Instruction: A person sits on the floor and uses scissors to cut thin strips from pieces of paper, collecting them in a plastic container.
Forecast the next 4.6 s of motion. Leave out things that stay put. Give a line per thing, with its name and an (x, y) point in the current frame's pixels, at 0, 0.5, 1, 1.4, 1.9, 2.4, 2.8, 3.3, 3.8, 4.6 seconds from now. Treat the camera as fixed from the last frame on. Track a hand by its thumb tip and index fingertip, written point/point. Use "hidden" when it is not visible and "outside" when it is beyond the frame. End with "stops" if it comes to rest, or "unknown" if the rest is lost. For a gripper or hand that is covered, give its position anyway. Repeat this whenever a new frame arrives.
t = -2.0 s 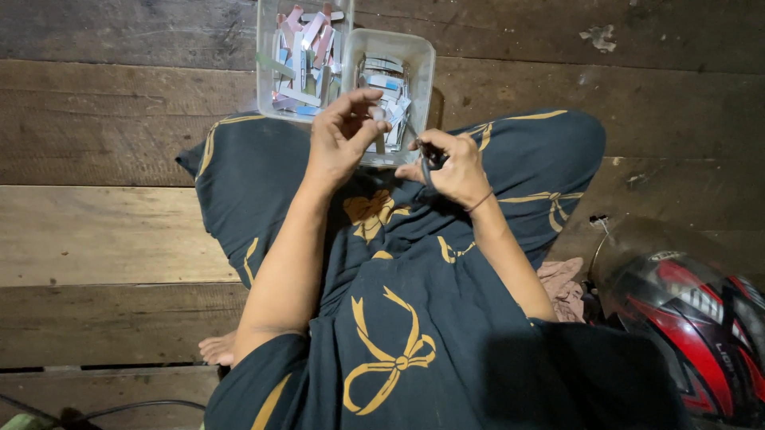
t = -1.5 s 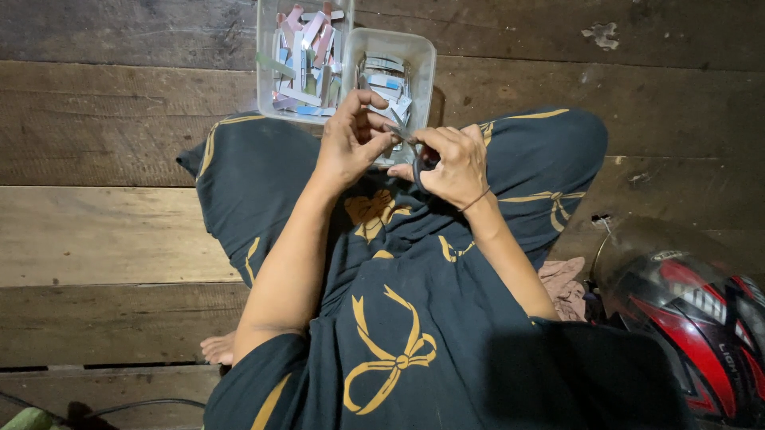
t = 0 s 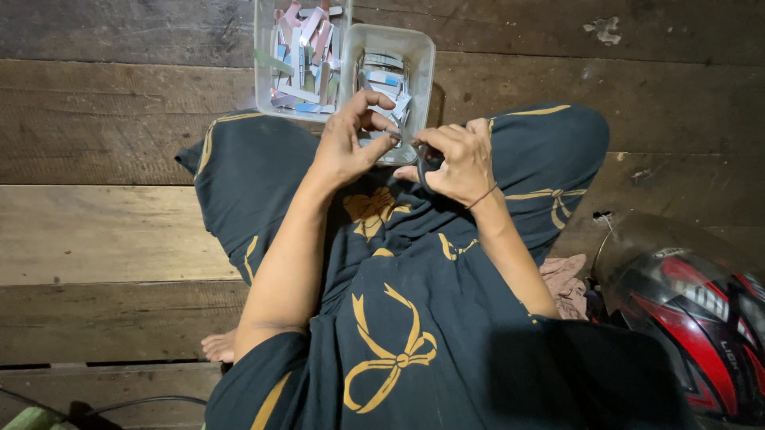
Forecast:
black-handled scissors: (418, 152) (414, 153) (415, 154) (415, 154) (426, 141) (437, 125) (434, 124) (431, 127) (431, 125) (419, 137)
small paper strip: (393, 136) (394, 142) (394, 143) (393, 142) (378, 127) hidden hidden hidden hidden hidden
small paper strip: hidden hidden hidden hidden hidden hidden hidden (392, 114) (382, 113) (403, 126)
left hand: (395, 142)/(394, 108) (391, 146)/(392, 110) (393, 148)/(392, 112) (391, 150)/(390, 111) (380, 134)/(378, 105) (392, 101)/(398, 94) (391, 111)/(393, 111) (393, 123)/(391, 110) (378, 123)/(382, 75) (403, 130)/(393, 93)
right hand: (394, 172)/(416, 144) (392, 175)/(414, 146) (392, 177)/(414, 146) (391, 174)/(416, 149) (403, 156)/(425, 137) (409, 142)/(431, 118) (407, 140)/(429, 119) (407, 145)/(429, 123) (407, 144)/(429, 121) (396, 159)/(420, 134)

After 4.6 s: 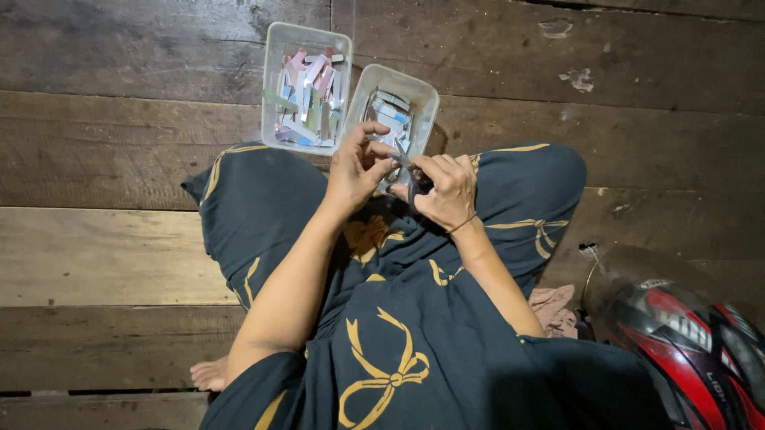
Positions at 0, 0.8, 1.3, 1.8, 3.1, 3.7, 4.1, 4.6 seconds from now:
small paper strip: (396, 159) (396, 163) (397, 164) (393, 158) (374, 146) (385, 158) (392, 162) (393, 164)
left hand: (396, 162)/(386, 130) (394, 167)/(385, 136) (398, 167)/(386, 141) (396, 165)/(391, 141) (379, 151)/(365, 139) (386, 153)/(380, 137) (390, 167)/(385, 136) (388, 171)/(385, 142)

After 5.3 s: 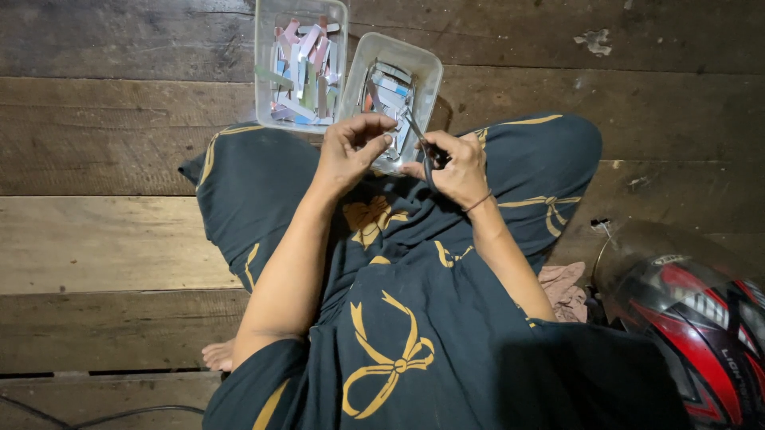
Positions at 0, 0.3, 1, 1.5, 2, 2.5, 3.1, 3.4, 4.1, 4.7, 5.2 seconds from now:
black-handled scissors: (422, 143) (415, 149) (413, 155) (413, 155) (427, 139) (421, 145) (424, 140) (443, 147) (410, 190) (407, 180) (406, 178)
clear plastic tub of white and blue strips: (392, 98) (392, 98) (392, 98) (392, 98) (392, 98) (392, 98) (392, 110) (386, 122) stops
small paper strip: hidden hidden hidden hidden hidden hidden (375, 127) (354, 167) (385, 168) (391, 166) (392, 167)
left hand: (394, 138)/(395, 121) (392, 144)/(389, 115) (389, 152)/(390, 124) (389, 152)/(386, 125) (355, 102)/(357, 93) (398, 138)/(391, 126) (382, 130)/(381, 116) (359, 177)/(350, 160) (384, 165)/(375, 144) (386, 171)/(377, 150) (390, 170)/(379, 151)
right hand: (400, 167)/(418, 150) (393, 175)/(416, 150) (394, 182)/(415, 154) (395, 177)/(413, 156) (402, 158)/(421, 138) (396, 164)/(415, 142) (410, 155)/(432, 115) (419, 157)/(433, 122) (389, 207)/(407, 181) (389, 204)/(406, 175) (391, 201)/(408, 177)

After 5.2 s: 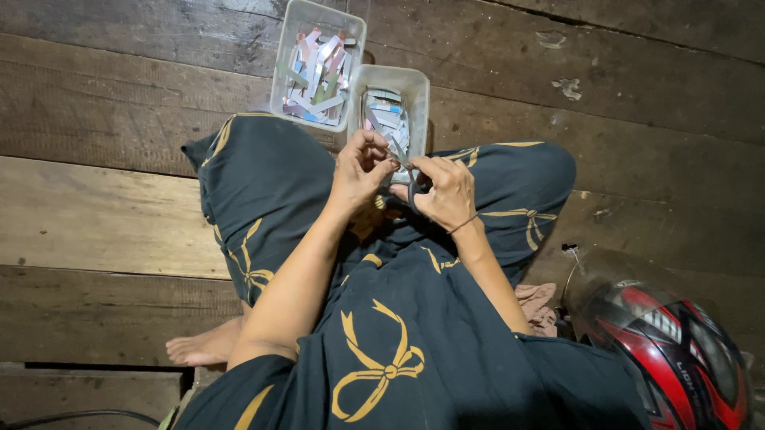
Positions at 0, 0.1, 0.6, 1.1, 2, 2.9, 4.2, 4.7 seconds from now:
black-handled scissors: (408, 168) (407, 169) (419, 163) (419, 166) (417, 177) (427, 179) (413, 168) (413, 169)
left hand: (393, 162)/(385, 143) (393, 161)/(385, 143) (395, 156)/(381, 138) (400, 164)/(389, 142) (399, 173)/(392, 147) (401, 171)/(393, 146) (398, 163)/(400, 154) (397, 165)/(399, 158)
right hand: (392, 189)/(409, 168) (389, 188)/(409, 168) (405, 179)/(414, 164) (401, 188)/(420, 170) (401, 200)/(419, 176) (407, 187)/(422, 172) (393, 188)/(414, 166) (393, 188)/(412, 168)

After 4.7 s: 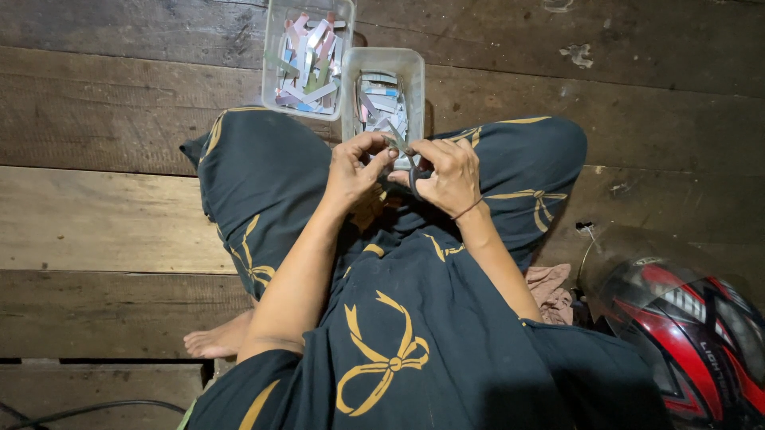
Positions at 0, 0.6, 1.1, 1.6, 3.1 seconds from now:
black-handled scissors: (409, 155) (421, 146) (415, 159) (414, 160) (424, 143)
left hand: (393, 152)/(395, 144) (395, 148)/(393, 124) (388, 152)/(384, 114) (388, 158)/(391, 122) (376, 129)/(372, 130)
right hand: (389, 177)/(408, 154) (401, 171)/(418, 152) (397, 183)/(415, 157) (398, 186)/(416, 161) (409, 165)/(427, 144)

